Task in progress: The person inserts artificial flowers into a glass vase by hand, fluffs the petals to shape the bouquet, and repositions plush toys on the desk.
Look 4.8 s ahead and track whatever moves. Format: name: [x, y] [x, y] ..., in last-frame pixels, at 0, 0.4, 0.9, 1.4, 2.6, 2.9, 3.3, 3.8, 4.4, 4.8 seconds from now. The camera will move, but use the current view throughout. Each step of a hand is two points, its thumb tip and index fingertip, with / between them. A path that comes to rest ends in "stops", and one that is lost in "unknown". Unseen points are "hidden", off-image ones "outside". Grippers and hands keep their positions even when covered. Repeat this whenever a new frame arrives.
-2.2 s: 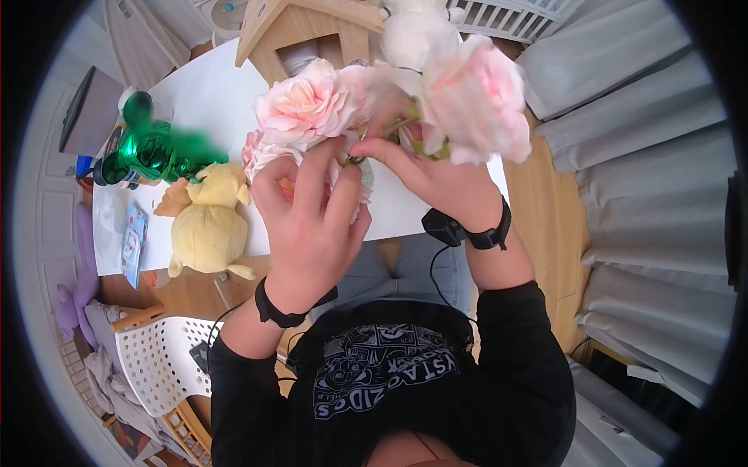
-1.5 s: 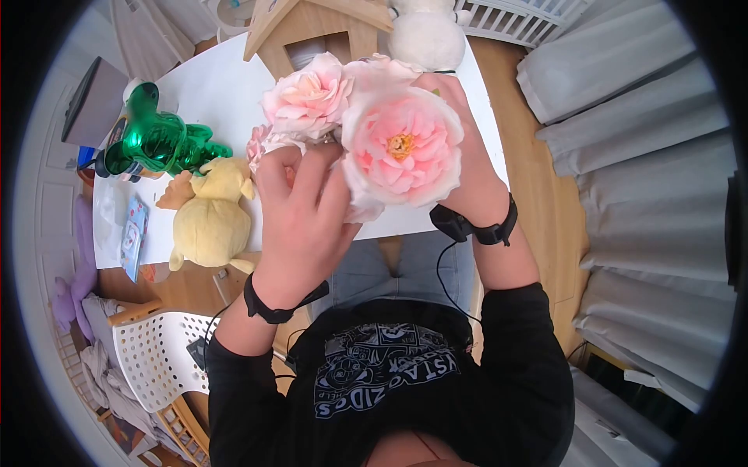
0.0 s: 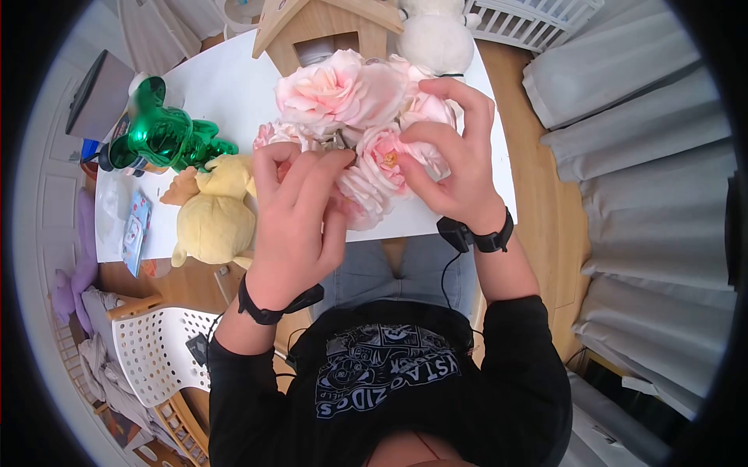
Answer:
glass vase with pink rose bouquet: [348, 140] [348, 140] [348, 140] [348, 140] [365, 167] [371, 175] [370, 177] [362, 176] [355, 144] [358, 145]
pink artificial rose: [264, 137] [264, 137] [264, 137] [264, 137] [264, 137] [264, 137] [276, 135] [340, 61] [460, 98] [462, 75]
left hand: [327, 202]/[348, 162] [349, 199]/[353, 169] [340, 199]/[341, 171] [343, 207]/[332, 189] [360, 226]/[356, 190] [357, 234]/[351, 191] [353, 233]/[347, 191] [346, 229]/[347, 199] [345, 215]/[354, 189] [335, 205]/[350, 182]
right hand: [408, 156]/[409, 134] [414, 163]/[403, 144] [346, 156]/[323, 112] [342, 197]/[345, 152] [391, 160]/[377, 134] [355, 139]/[344, 114] [350, 125]/[343, 101] [383, 116]/[381, 92] [426, 120]/[419, 101] [424, 116]/[428, 100]

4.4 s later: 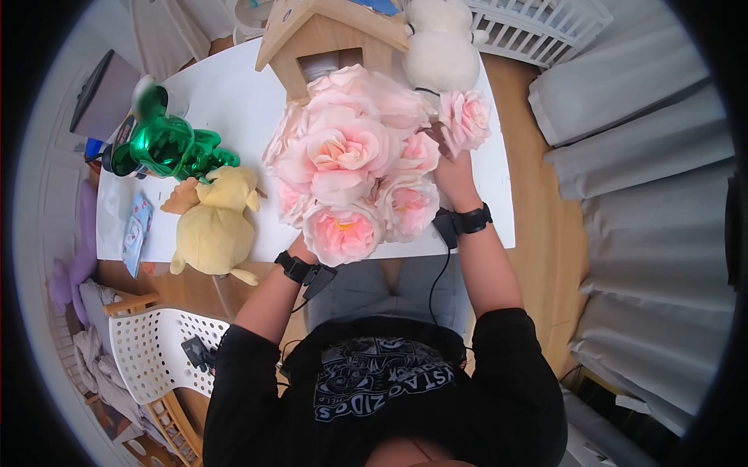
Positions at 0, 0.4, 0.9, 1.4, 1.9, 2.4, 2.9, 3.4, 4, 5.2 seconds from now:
glass vase with pink rose bouquet: [354, 166] [357, 166] [329, 166] [337, 177] [324, 172] [337, 146] stops
pink artificial rose: [463, 120] [466, 97] [482, 107] [482, 105] [470, 130] [474, 125] [604, 234] [497, 144] [459, 190] [387, 179]
left hand: [342, 235]/[352, 209] [333, 224]/[349, 201] [329, 214]/[344, 193] [324, 230]/[331, 208] [331, 220]/[334, 202] [367, 269]/[370, 255] [385, 218]/[378, 175] [349, 209]/[344, 182] [344, 202]/[345, 178] [341, 187]/[320, 162]
right hand: [427, 142]/[421, 122] [425, 138]/[430, 121] [426, 129]/[430, 127] [424, 134]/[431, 132] [411, 147]/[412, 134] [418, 142]/[417, 134] [488, 227]/[503, 212] [390, 186]/[400, 180] [382, 198]/[391, 164] [377, 157]/[393, 100]

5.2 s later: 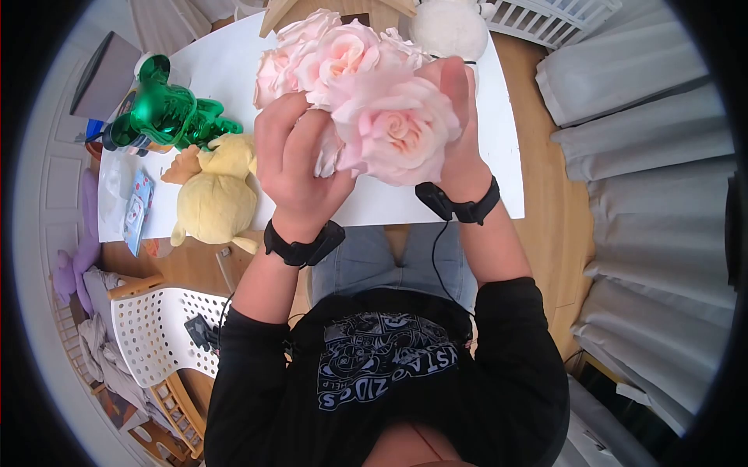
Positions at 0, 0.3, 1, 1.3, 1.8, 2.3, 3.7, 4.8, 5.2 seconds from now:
glass vase with pink rose bouquet: [339, 89] [339, 89] [339, 89] [339, 89] [339, 89] [339, 89] [328, 129] [357, 117] [357, 115]
pink artificial rose: [397, 128] [372, 129] [385, 124] [384, 131] [378, 127] [388, 121] hidden hidden hidden
left hand: [348, 141]/[328, 109] [353, 139]/[325, 107] [349, 134]/[327, 98] [341, 133]/[327, 96] [331, 122]/[329, 96] [337, 153]/[338, 124] [332, 188]/[326, 168] [351, 175]/[350, 151] [355, 182]/[345, 146]
right hand: [386, 110]/[403, 49] [377, 108]/[361, 91] [397, 121]/[405, 114] [399, 117]/[392, 118] [387, 157]/[391, 126] [446, 92]/[468, 73] [370, 105]/[355, 79] [409, 105]/[406, 87] [571, 70]/[566, 60]

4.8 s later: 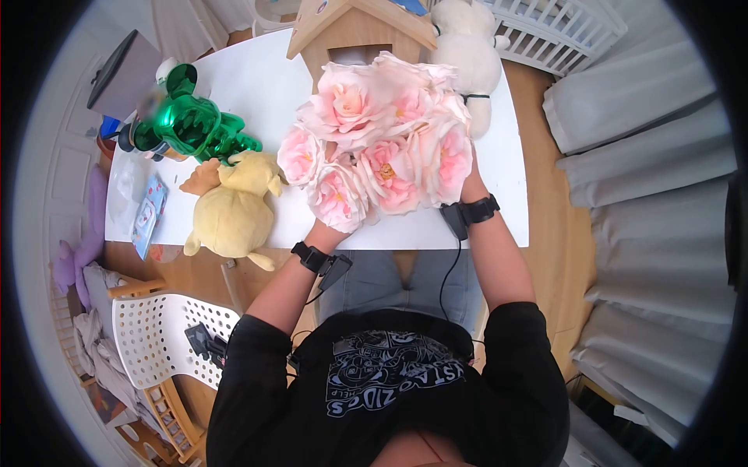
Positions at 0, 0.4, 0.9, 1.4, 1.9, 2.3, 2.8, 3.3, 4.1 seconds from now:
glass vase with pink rose bouquet: [376, 145] [380, 144] [316, 150] [316, 150] [316, 150] [316, 150] [316, 150] [316, 150] [388, 136]
pink rose with yellow center: hidden [638, 102] [448, 111] [433, 139] [360, 163] [350, 158] [342, 163] [351, 163] [358, 155]
left hand: [367, 200]/[367, 177] [373, 208]/[366, 173] [340, 206]/[340, 171] [361, 222]/[345, 190] [369, 231]/[350, 217] [375, 233]/[356, 212] [374, 235]/[363, 206] [370, 235]/[367, 201] [361, 205]/[366, 170]
right hand: [428, 138]/[426, 119] [580, 115]/[576, 105] [387, 155]/[372, 111] [391, 150]/[402, 91] [349, 167]/[358, 93] [383, 158]/[339, 143] [389, 172]/[355, 156] [395, 185]/[355, 151] [398, 203]/[381, 161]

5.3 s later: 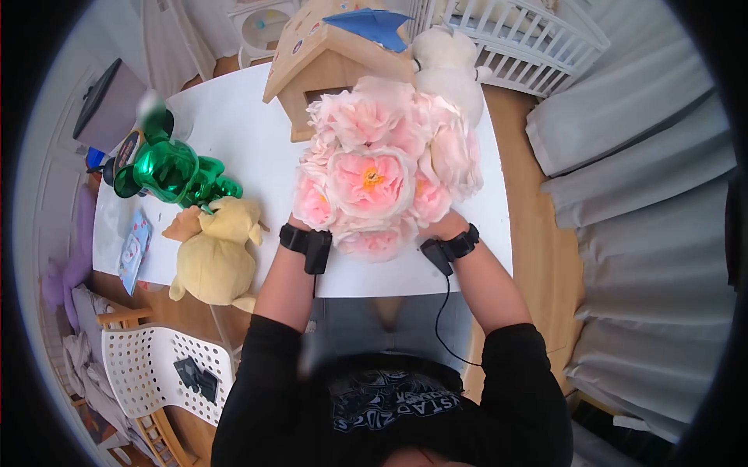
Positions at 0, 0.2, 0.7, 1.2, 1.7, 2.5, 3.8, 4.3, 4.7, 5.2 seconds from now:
glass vase with pink rose bouquet: [386, 170] [390, 167] [377, 187] [377, 210] [374, 207] [369, 168] [237, 137] [229, 120] [229, 103] [224, 101]
pink rose with yellow center: [370, 180] [354, 164] [331, 165] [352, 159] [354, 153] [341, 133] hidden hidden hidden hidden
left hand: [332, 169]/[335, 152] [337, 173]/[341, 156] [337, 181]/[341, 164] [342, 202]/[344, 183] [346, 216]/[348, 194] [367, 222]/[340, 189] [284, 192]/[267, 178] [277, 165]/[255, 151] [264, 138]/[251, 125] [296, 217]/[296, 186]
right hand: [386, 221]/[378, 181] [413, 199]/[413, 173] [413, 199]/[414, 175] [412, 198]/[412, 174] [402, 194]/[402, 169] [387, 206]/[380, 179] [374, 191]/[363, 180] stops

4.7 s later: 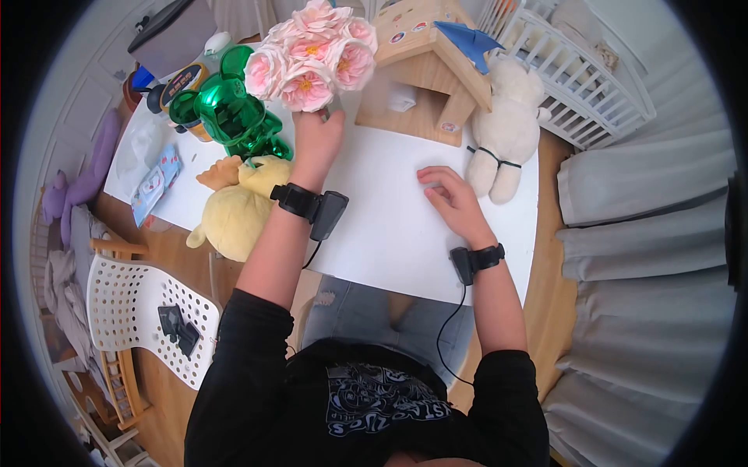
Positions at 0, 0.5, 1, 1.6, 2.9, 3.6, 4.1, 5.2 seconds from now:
yellow plush toy: [242, 211] [242, 211] [242, 211] [330, 253] [381, 160] [332, 157] [310, 157] [319, 145]
left hand: [335, 112]/[323, 96] [358, 196]/[365, 167] [211, 224]/[198, 204] [312, 291]/[302, 230] [291, 161]/[339, 153] [336, 200]/[290, 147] [307, 199]/[253, 171] [301, 220]/[286, 217]
right hand: [429, 192]/[425, 182] [429, 192]/[425, 181] [428, 193]/[423, 184] [429, 197]/[423, 184] [415, 221]/[413, 190] [419, 213]/[415, 199] [422, 208]/[420, 200] [424, 207]/[424, 200]

